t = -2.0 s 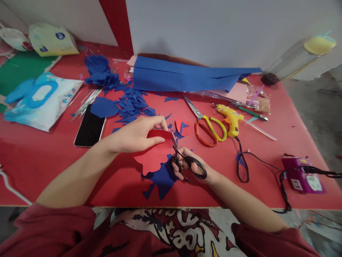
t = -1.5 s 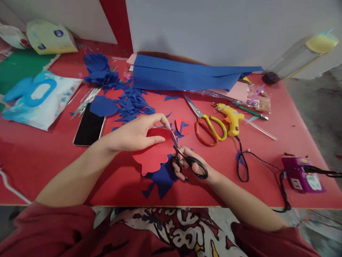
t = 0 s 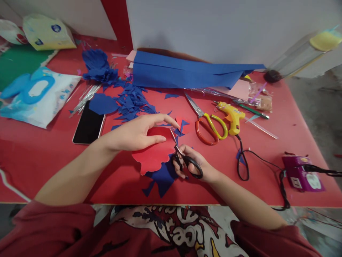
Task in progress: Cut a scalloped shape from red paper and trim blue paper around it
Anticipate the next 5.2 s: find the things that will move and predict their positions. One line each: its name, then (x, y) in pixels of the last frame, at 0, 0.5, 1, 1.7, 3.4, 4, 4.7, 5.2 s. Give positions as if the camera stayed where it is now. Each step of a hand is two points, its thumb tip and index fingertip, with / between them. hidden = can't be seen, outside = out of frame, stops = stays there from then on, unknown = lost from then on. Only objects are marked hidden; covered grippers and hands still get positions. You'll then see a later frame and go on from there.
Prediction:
red scalloped paper shape: (153, 149) (168, 150) (178, 153) (180, 156) (179, 155) (180, 154) (180, 155) (180, 157)
black-handled scissors: (183, 156) (195, 156) (197, 158) (199, 159) hidden (198, 156) (197, 159) (197, 162)
left hand: (165, 137)/(178, 129) (177, 137)/(181, 119) (182, 139)/(178, 129) (185, 142)/(180, 136) (181, 138)/(179, 130) (180, 138)/(179, 131) (182, 140)/(176, 132) (182, 141)/(176, 134)
right hand: (192, 168)/(182, 159) (201, 162)/(184, 156) unknown

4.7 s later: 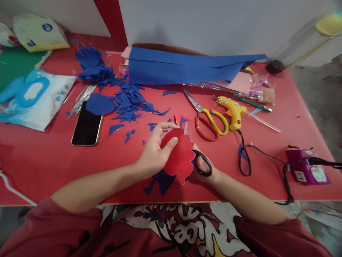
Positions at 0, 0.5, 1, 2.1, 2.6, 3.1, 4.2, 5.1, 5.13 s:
red scalloped paper shape: (178, 153) (179, 155) (178, 155) (178, 154) (176, 152) (175, 150) (156, 153) (147, 156) (147, 156)
black-handled scissors: (197, 157) (197, 159) (196, 159) (195, 159) (194, 157) (192, 146) (186, 149) (187, 158) (187, 158)
left hand: (180, 138)/(174, 130) (181, 139)/(175, 132) (181, 139)/(175, 133) (181, 138)/(173, 131) (178, 136)/(174, 129) (176, 135)/(173, 126) (166, 134)/(161, 139) (161, 140)/(157, 139) (160, 140)/(158, 138)

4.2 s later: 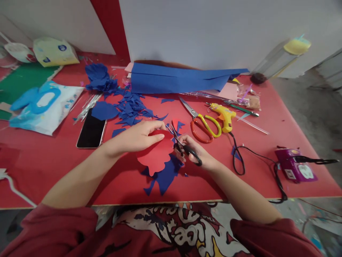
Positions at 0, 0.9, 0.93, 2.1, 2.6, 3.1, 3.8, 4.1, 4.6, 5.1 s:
red scalloped paper shape: (156, 151) (148, 154) (148, 154) (145, 156) (146, 156) (150, 156) (151, 155) (149, 151) (144, 151) (147, 152)
black-handled scissors: (183, 147) (184, 154) (184, 154) (181, 156) (181, 156) (183, 155) (182, 154) (185, 143) (174, 141) (174, 140)
left hand: (165, 134)/(160, 139) (160, 139)/(157, 139) (160, 139)/(158, 138) (157, 143)/(159, 138) (157, 143)/(160, 138) (161, 141)/(165, 136) (163, 139)/(170, 131) (160, 135)/(169, 122) (154, 145)/(155, 147) (152, 141)/(154, 139)
right hand: (190, 158)/(182, 147) (191, 165)/(180, 153) (191, 165)/(181, 153) (190, 168)/(180, 156) (189, 167)/(180, 156) (192, 164)/(180, 155) (189, 165)/(181, 154) (186, 150)/(185, 144) (181, 147)/(179, 140) (182, 145)/(178, 141)

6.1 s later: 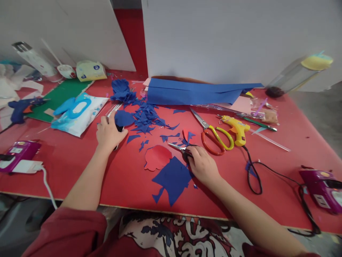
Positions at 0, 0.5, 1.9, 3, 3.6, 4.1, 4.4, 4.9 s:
red scalloped paper shape: (158, 158) (158, 158) (158, 158) (154, 166) (154, 167) (148, 161) (148, 165) (154, 155)
black-handled scissors: (183, 151) (183, 150) (182, 150) (182, 150) (186, 147) (190, 145) stops
angular blue paper piece: (173, 179) (173, 179) (173, 179) (173, 179) (173, 179) (170, 178) (171, 181) (174, 147)
rounded blue paper cutout: (125, 119) (124, 118) (139, 120) hidden (141, 118) stops
left hand: (127, 129)/(114, 111) (134, 132)/(132, 128) (162, 160)/(161, 154) unknown
right hand: (192, 155)/(186, 151) (192, 155)/(186, 151) (191, 156)/(186, 151) (191, 156)/(187, 151) (193, 154)/(190, 148) (174, 173)/(174, 159) (172, 179)/(171, 163) (182, 149)/(180, 141)

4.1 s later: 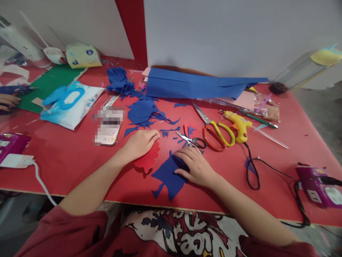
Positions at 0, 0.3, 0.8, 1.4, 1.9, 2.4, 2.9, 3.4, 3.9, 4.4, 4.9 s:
red scalloped paper shape: (148, 156) (148, 161) (155, 150) (166, 167) (168, 158) (174, 149) (174, 153) (173, 155) (175, 151) stops
angular blue paper piece: (171, 174) (172, 177) (176, 142) (179, 153) (173, 142) (171, 151) (168, 157) (169, 156) (169, 154) stops
left hand: (157, 136)/(159, 141) (161, 138)/(159, 148) (155, 128)/(153, 136) (173, 147)/(166, 154) (166, 141)/(164, 148) (165, 142)/(157, 151) (169, 141)/(174, 142) (173, 153)/(176, 145) (175, 150)/(179, 150) (176, 152)/(179, 148) (174, 152)/(177, 147)
right hand: (175, 169)/(175, 155) (172, 175)/(171, 159) (184, 145)/(181, 137) (175, 153)/(171, 145) (174, 153)/(175, 156) (184, 143)/(186, 148) (183, 147)/(186, 152) (182, 150)/(185, 155) (186, 146)/(190, 152) stops

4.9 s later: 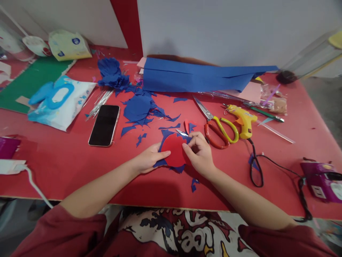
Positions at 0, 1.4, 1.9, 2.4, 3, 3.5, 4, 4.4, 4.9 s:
red scalloped paper shape: (174, 151) (175, 145) (173, 145) (173, 147) (173, 144) (173, 144) stops
angular blue paper piece: (169, 152) (169, 150) (169, 150) (169, 150) (170, 147) (170, 147) (167, 141) stops
left hand: (175, 153)/(177, 147) (168, 145)/(174, 141) (170, 147)/(174, 141) (172, 150)/(173, 143) (171, 143)/(172, 140) (170, 142)/(172, 138) (165, 141)/(170, 135) (166, 143)/(170, 135) (167, 143)/(169, 136)
right hand: (185, 144)/(190, 152) (186, 141)/(190, 149) (185, 142)/(190, 150) (185, 143)/(191, 140) (188, 144)/(189, 138) (186, 142)/(186, 147) (186, 143)/(188, 150) (186, 141)/(188, 149) (185, 143)/(192, 139)

